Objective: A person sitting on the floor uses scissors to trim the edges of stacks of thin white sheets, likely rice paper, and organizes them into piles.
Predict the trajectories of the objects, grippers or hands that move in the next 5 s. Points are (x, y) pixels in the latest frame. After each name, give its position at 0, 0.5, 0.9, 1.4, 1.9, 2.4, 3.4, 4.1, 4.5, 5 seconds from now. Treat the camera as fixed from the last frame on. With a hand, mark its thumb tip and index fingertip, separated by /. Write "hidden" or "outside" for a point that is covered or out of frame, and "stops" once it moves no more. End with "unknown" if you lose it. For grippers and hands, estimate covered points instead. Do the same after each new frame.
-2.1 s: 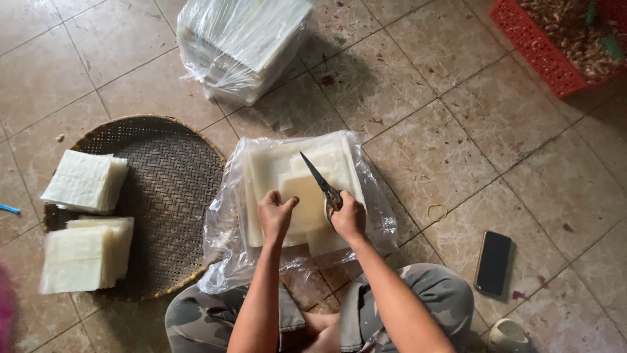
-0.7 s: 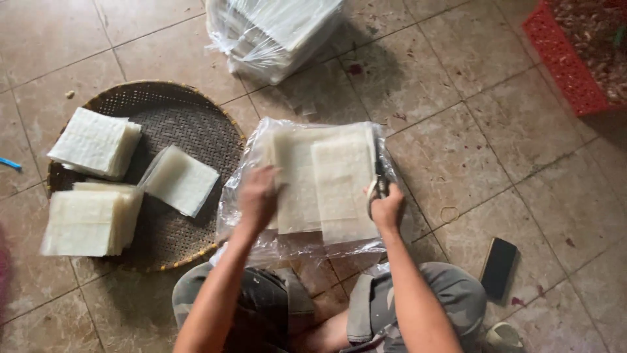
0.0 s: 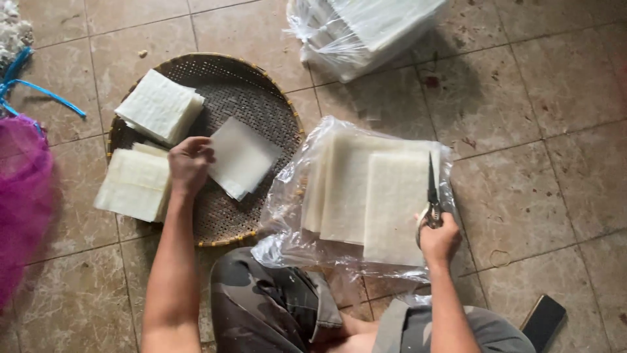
scissors: (432, 204) (439, 204) (419, 201) (420, 204) (414, 216) (417, 218) (428, 212) (426, 208) (439, 241) (374, 248)
rectangular stack of rice paper: (398, 207) (398, 207) (393, 203) (394, 205) (393, 213) (359, 224) (363, 226) (364, 216) (347, 186) (360, 189)
left hand: (213, 154)/(215, 141) (276, 197)/(282, 181) (374, 238)/(357, 219) (370, 233)/(364, 222) (358, 247)/(356, 222) (322, 241)/(316, 233) (316, 234)/(316, 225) (331, 219)/(330, 218) (313, 202)/(312, 196) (323, 207)/(323, 198)
right hand: (426, 218)/(433, 219) (433, 216)/(438, 218) (415, 219)/(423, 221) (413, 221)/(422, 224) (393, 223)/(405, 224) (395, 221)/(401, 220) (419, 213)/(422, 222) (400, 210)/(412, 213) (429, 241)/(424, 248) (360, 263)/(363, 261)

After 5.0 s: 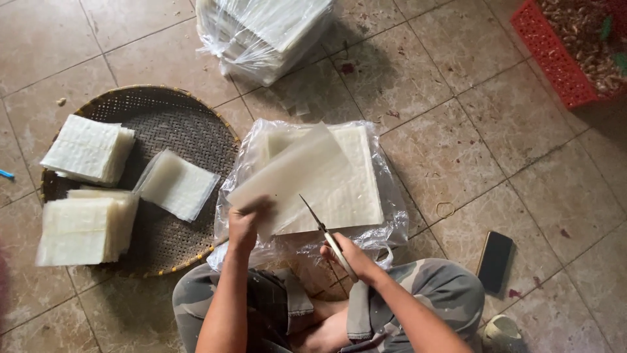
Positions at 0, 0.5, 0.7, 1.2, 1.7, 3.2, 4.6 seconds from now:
scissors: (324, 231) (326, 230) (326, 229) (326, 229) (324, 230) (322, 223) (342, 180)
rectangular stack of rice paper: (289, 178) (291, 178) (292, 180) (292, 180) (291, 181) (295, 208) (316, 192)
left hand: (266, 206)/(264, 197) (267, 205)/(266, 199) (269, 207)/(269, 200) (270, 206)/(268, 200) (270, 206)/(267, 200) (285, 220)/(277, 213) (329, 201)/(298, 192)
right hand: (312, 248)/(318, 247) (316, 245)/(321, 248) (316, 243)/(321, 248) (316, 241)/(323, 248) (317, 244)/(329, 258) (310, 229)/(321, 248) (348, 200)/(355, 197)

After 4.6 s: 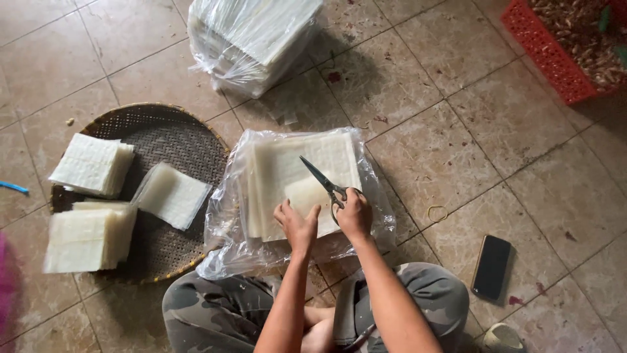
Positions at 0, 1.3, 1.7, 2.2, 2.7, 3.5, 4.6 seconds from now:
scissors: (329, 187) (346, 187) stops
rectangular stack of rice paper: (307, 199) (173, 197) stops
left hand: (319, 208)/(289, 200) (168, 203)/(148, 209) (211, 208)/(198, 201) (288, 209)/(266, 198) (300, 214)/(266, 198) (305, 214)/(270, 198) (304, 209)/(273, 196)

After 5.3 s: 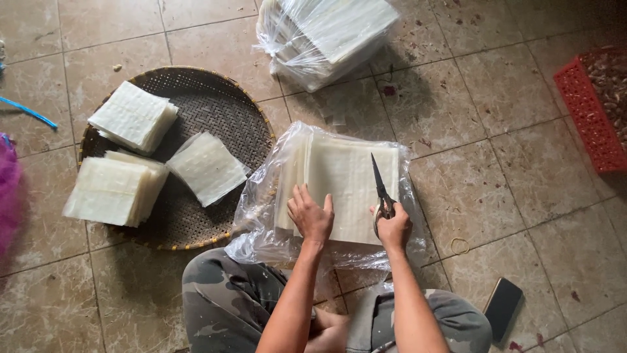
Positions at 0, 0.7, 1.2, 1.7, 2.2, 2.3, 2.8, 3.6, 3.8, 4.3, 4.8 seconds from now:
scissors: (382, 196) (381, 197) (394, 214) (351, 268) (349, 261) (349, 259) (349, 256) (350, 253) (350, 252) (352, 248) (350, 229)
stack of white rice paper sheets: (350, 190) (346, 192) (335, 184) (333, 167) (337, 174) (339, 176) (338, 175) (342, 182) (341, 184) (341, 191) (337, 198)
left hand: (330, 197)/(306, 184) (315, 197)/(310, 192) (304, 193)/(301, 185) (294, 190)/(293, 179) (300, 194)/(299, 184) (301, 195)/(299, 185) (300, 197)/(300, 185) (304, 202)/(303, 191) (304, 204)/(303, 194) (305, 208)/(303, 197) (306, 209)/(300, 199)
right hand: (370, 207)/(384, 211) (372, 207)/(382, 211) (385, 222)/(387, 228) (353, 284)/(340, 280) (357, 272)/(342, 264) (356, 272)/(341, 264) (349, 275)/(338, 275) (347, 271)/(338, 273) (351, 267)/(339, 271) (348, 254)/(336, 263) (345, 231)/(340, 254)

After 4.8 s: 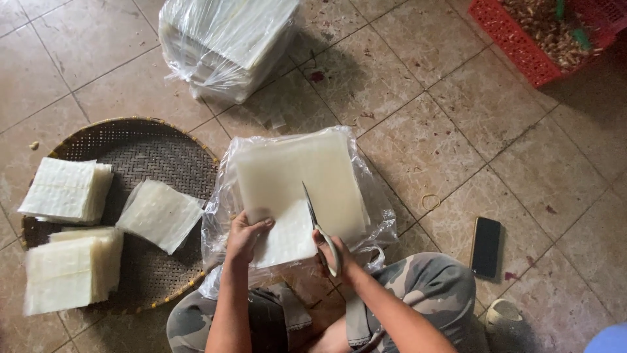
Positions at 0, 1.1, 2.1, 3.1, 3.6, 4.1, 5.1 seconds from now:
scissors: (316, 227) (311, 206) (311, 194) (342, 195) (341, 222) (311, 237) (312, 237)
stack of white rice paper sheets: (299, 198) (296, 197) (278, 209) (293, 210) (261, 186) (274, 194) (278, 196)
left hand: (271, 220)/(263, 211) (270, 219)/(261, 213) (274, 221)/(265, 217) (277, 262)/(278, 248) (242, 222)/(233, 220) (251, 224)/(244, 220) (256, 224)/(249, 222)
right hand: (312, 230)/(315, 254) (308, 197)/(309, 222) (307, 190)/(310, 218) (314, 216)/(328, 228) (330, 236)/(332, 238) (302, 259)/(310, 255) (299, 256)/(317, 263)

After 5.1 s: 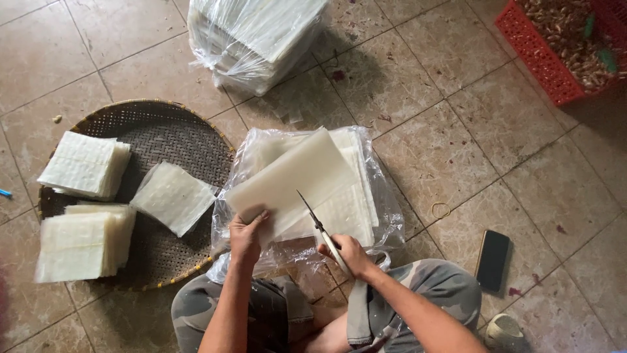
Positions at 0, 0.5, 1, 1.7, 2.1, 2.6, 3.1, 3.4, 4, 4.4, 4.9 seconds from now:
scissors: (320, 228) (319, 227) (319, 225) (319, 224) (315, 212) (312, 209) (357, 186) (346, 189) (361, 195) (363, 187) (356, 188)
stack of white rice paper sheets: (290, 185) (296, 192) (300, 194) (281, 213) (280, 216) (277, 216) (322, 190) (324, 191) (315, 203) (170, 202) (167, 200)
left hand: (267, 210)/(259, 208) (271, 213)/(263, 210) (274, 215)/(266, 212) (279, 221)/(270, 219) (278, 227)/(269, 222) (273, 224)/(266, 220) (331, 207)/(309, 203) (326, 200)/(297, 182) (308, 203)/(300, 187) (167, 202)/(158, 188) (231, 213)/(211, 194)
right hand: (306, 246)/(323, 255) (313, 246)/(321, 252) (310, 241)/(325, 253) (309, 228)/(321, 245) (311, 211)/(317, 235) (309, 210)/(317, 231) (354, 203)/(362, 202) (348, 207)/(360, 200) (360, 205)/(363, 206) (353, 205)/(370, 211) (352, 204)/(362, 207)

